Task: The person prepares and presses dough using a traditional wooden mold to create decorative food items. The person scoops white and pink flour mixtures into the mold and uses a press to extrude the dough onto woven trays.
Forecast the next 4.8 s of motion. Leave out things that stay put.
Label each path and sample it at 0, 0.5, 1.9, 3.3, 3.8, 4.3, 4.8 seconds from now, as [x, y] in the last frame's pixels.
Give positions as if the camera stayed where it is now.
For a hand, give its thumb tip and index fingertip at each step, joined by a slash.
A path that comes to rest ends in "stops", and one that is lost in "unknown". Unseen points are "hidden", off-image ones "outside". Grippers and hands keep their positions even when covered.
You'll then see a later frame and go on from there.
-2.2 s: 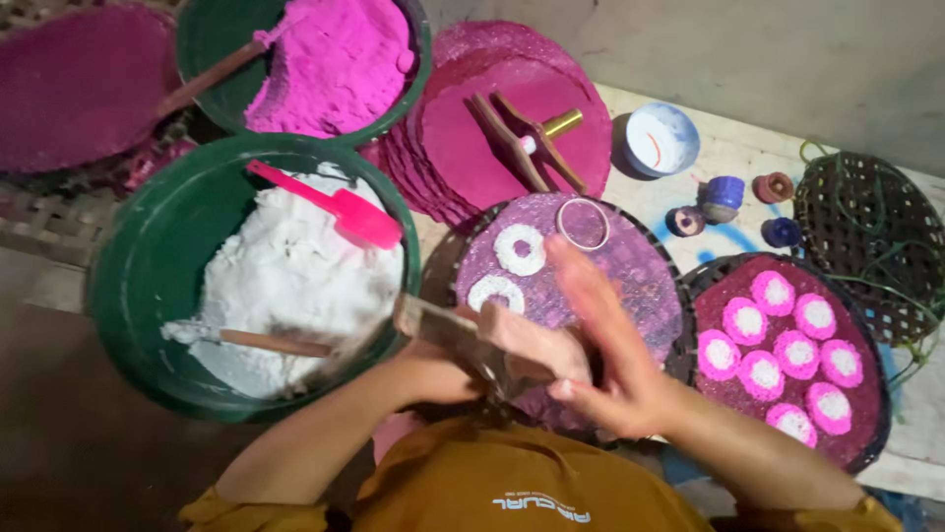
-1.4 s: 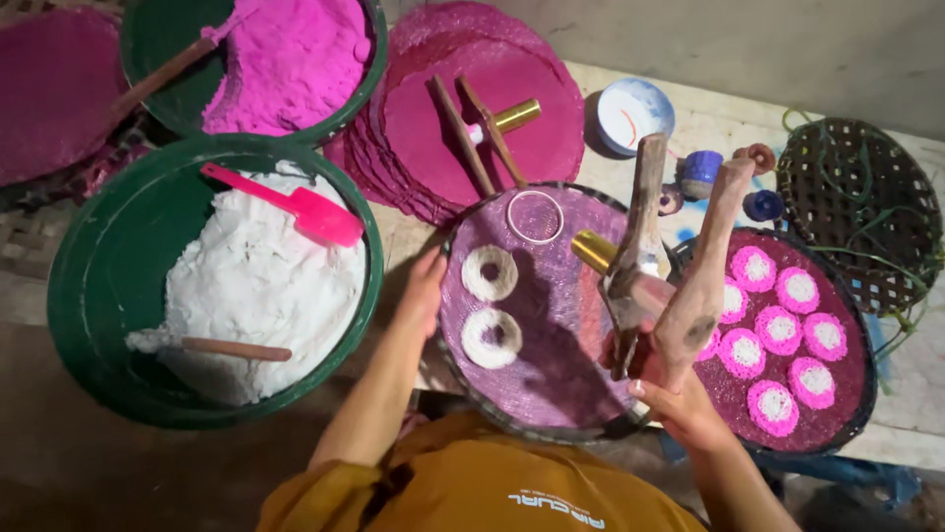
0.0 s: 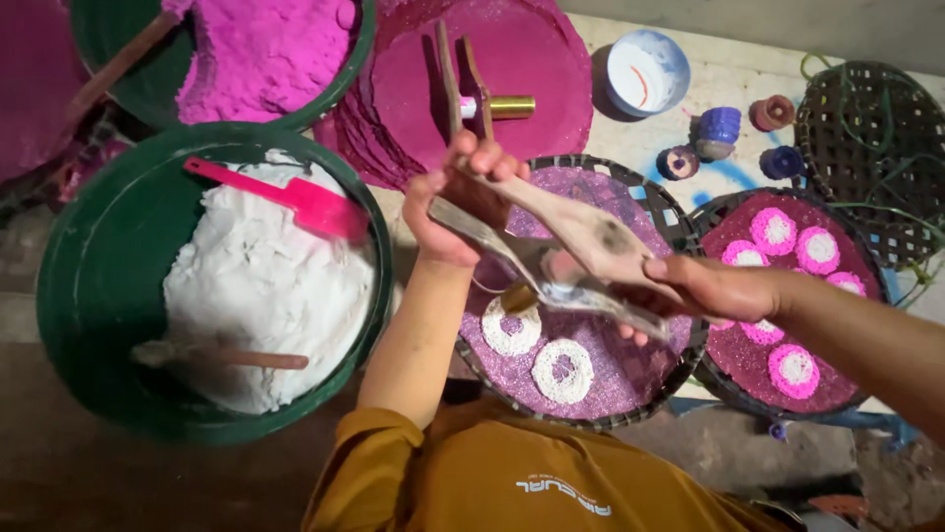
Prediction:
wooden dough press with brass nozzle: [561, 263] [517, 244] [706, 203] [528, 202] [518, 228] [700, 244] [721, 315]
thin pale ring mold: [498, 266] [498, 266] [498, 266] [498, 266] [498, 266] [470, 247] [444, 297]
woven tray with light purple liner: [579, 293] [579, 293] [579, 293] [579, 293] [579, 293] [579, 293] [546, 279]
left hand: [435, 171]/[468, 152] [378, 172]/[409, 161] [340, 242]/[341, 237] [402, 145]/[425, 134] [405, 164]/[434, 152] [468, 286]/[500, 203] [482, 171]/[477, 156]
right hand: [647, 258]/[613, 313] [575, 238]/[585, 303] [781, 265]/[676, 260] [579, 207]/[588, 231] [583, 228]/[598, 279] [769, 301]/[669, 291] [768, 384]/[660, 331]

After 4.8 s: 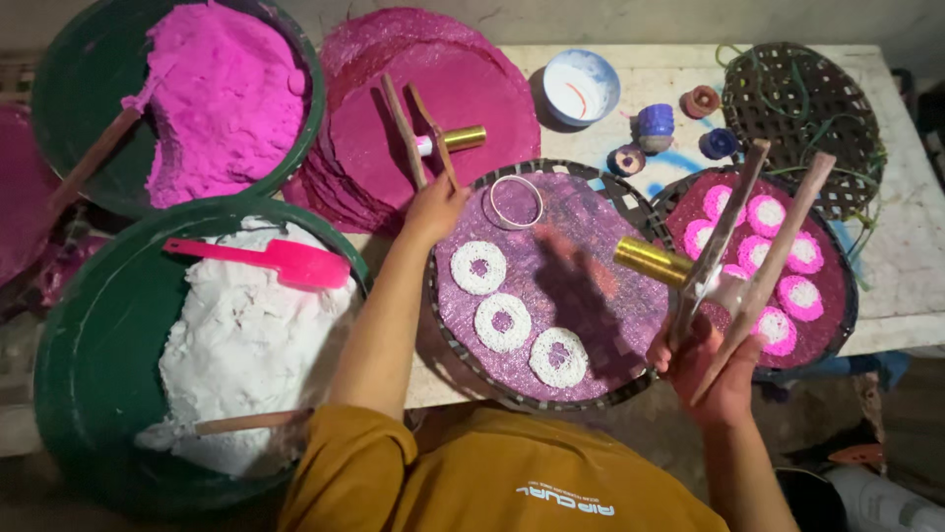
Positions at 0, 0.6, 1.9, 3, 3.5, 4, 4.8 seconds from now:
wooden dough press with brass nozzle: [719, 288] [695, 282] [508, 254] [547, 259] [653, 252] [698, 261] outside
thin pale ring mold: [515, 201] [515, 201] [515, 201] [515, 201] [507, 280] [532, 229] [513, 226]
woven tray with light purple liner: [549, 285] [570, 297] [560, 294] stops
left hand: [469, 195]/[461, 182] [455, 322]/[446, 274] [370, 198]/[413, 208] [434, 210]/[465, 221] [499, 322]/[509, 237] [560, 280]/[561, 171] outside/[475, 500]
right hand: [776, 343]/[666, 314] [757, 338]/[660, 323] [545, 259]/[575, 294] [598, 259]/[614, 283] [719, 291]/[667, 320] [745, 321]/[674, 316] outside/[596, 520]

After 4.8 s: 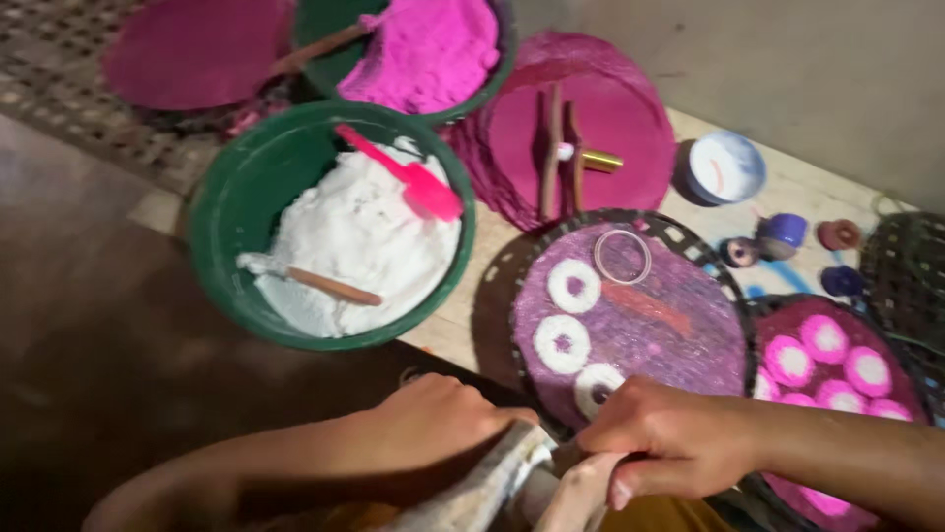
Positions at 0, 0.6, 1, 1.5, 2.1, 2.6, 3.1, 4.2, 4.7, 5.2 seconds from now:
wooden dough press with brass nozzle: [539, 485] [231, 218] [179, 245] [165, 221] [272, 237] [275, 236] [273, 228] [333, 150] [278, 65] [474, 293]
wooden-handled dough knife: [310, 279] [310, 279] [271, 264] [321, 298] [327, 228] [292, 227] [325, 210] [408, 186] [327, 306] [294, 319]
left hand: [487, 461]/[513, 437] [223, 286]/[256, 274] [222, 265]/[198, 244] [210, 238]/[155, 213] [297, 256]/[268, 195] [279, 231]/[270, 195] [285, 230]/[261, 163] [350, 169]/[320, 108] [296, 116]/[297, 88] [445, 270]/[479, 288]
right hand: [613, 511]/[629, 482] [308, 197]/[280, 139] [294, 277]/[292, 266] [343, 307]/[321, 303] [361, 239]/[335, 222] [351, 247]/[315, 210] [387, 235]/[367, 200] [408, 238]/[409, 216] [336, 311]/[327, 264] [573, 273]/[629, 178]

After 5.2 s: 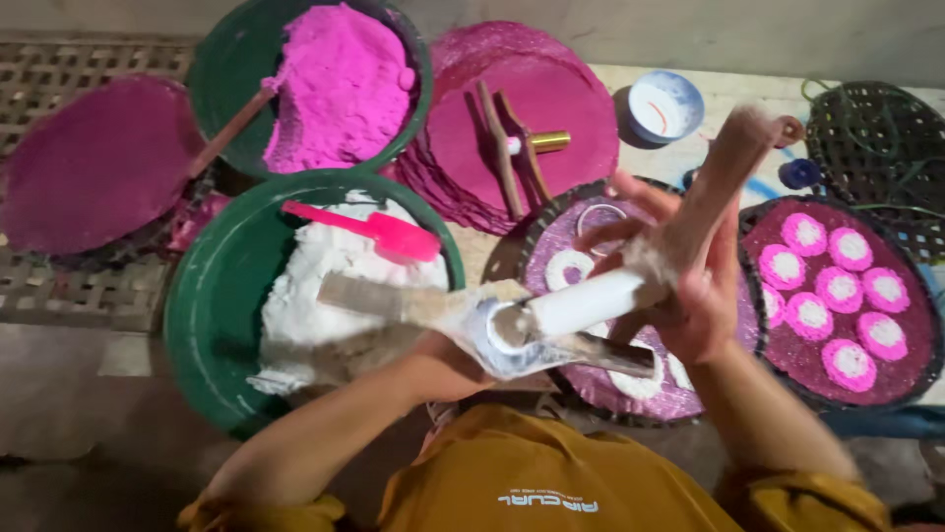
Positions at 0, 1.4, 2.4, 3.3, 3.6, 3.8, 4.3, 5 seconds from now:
wooden dough press with brass nozzle: [554, 315] [828, 206] [685, 253] [628, 237] [639, 218] [628, 217] [711, 240] [865, 210]
thin pale ring mold: [602, 228] [602, 228] [602, 228] [602, 228] [602, 228] [602, 228] [602, 228] [629, 246]
woven tray with light purple liner: [638, 300] [663, 282] [668, 270] stops
left hand: [496, 296]/[533, 298] [554, 266]/[540, 250] [586, 195]/[619, 160] [511, 196]/[526, 192] [528, 175]/[542, 172] [508, 166]/[530, 166] [601, 213]/[595, 176] [649, 282]/[646, 191]
right hand: [689, 273]/[706, 153] [849, 286]/[779, 247] [764, 253]/[707, 305] [692, 239]/[706, 297] [696, 229]/[698, 258] [681, 231]/[675, 257] [790, 246]/[768, 286] outside/[824, 265]

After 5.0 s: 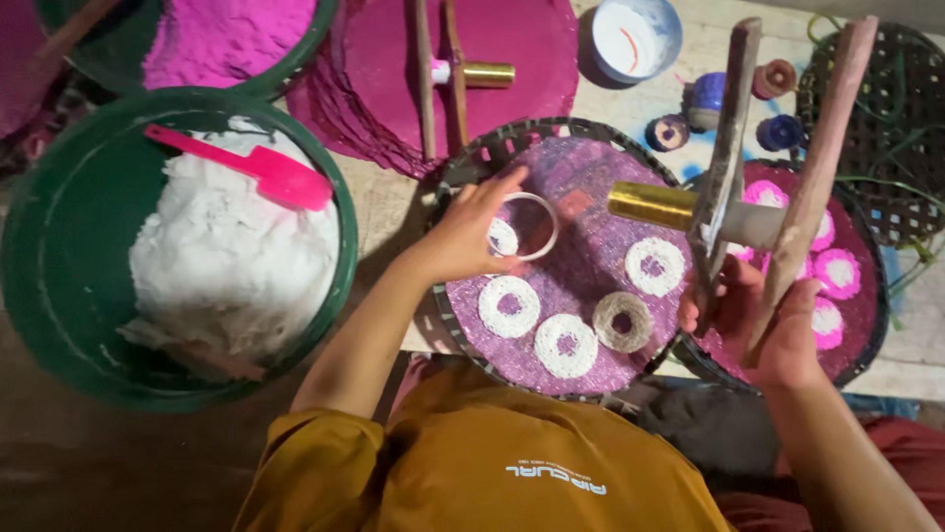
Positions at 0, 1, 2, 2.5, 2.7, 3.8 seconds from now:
wooden dough press with brass nozzle: [738, 222] [615, 270] [777, 241] [749, 227] [725, 234] [601, 283]
thin pale ring mold: [523, 226] [554, 284] stops
woven tray with light purple liner: [565, 259] [565, 259] [555, 245] [546, 258] stops
left hand: [517, 273]/[523, 171] [473, 158]/[527, 173] [420, 211]/[430, 202] [587, 178]/[621, 191] [585, 184]/[613, 195] [471, 149]/[538, 157]
right hand: [833, 289]/[694, 275] [673, 277]/[666, 336] [873, 299]/[710, 299] [834, 282]/[697, 270] [799, 288]/[704, 273] [671, 300]/[641, 356]

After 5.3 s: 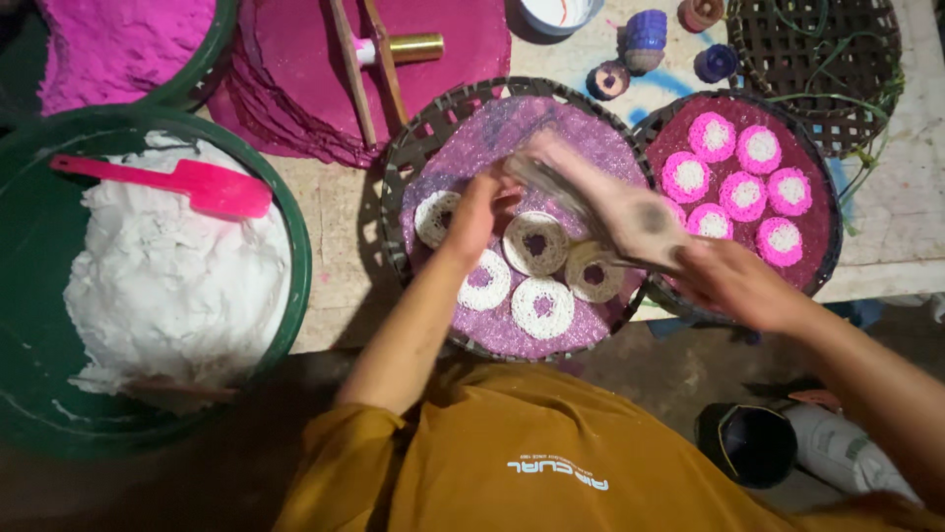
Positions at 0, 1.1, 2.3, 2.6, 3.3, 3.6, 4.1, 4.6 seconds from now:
wooden dough press with brass nozzle: [620, 219] [559, 362] outside outside outside outside [58, 331] [92, 315]
wooden-handled dough knife: [160, 389] [160, 389] [160, 389] [154, 381] [178, 402] [164, 405] [89, 352] [98, 344]
left hand: [503, 173]/[526, 159] [649, 415]/[635, 414] outside outside outside outside [116, 354]/[59, 303] [130, 325]/[97, 266]
right hand: [687, 242]/[692, 286] [635, 414]/[652, 335] [133, 399]/[52, 377] [178, 395]/[136, 374] [189, 420]/[155, 419] [151, 415]/[130, 409] [99, 364]/[79, 342] [127, 367]/[113, 352]

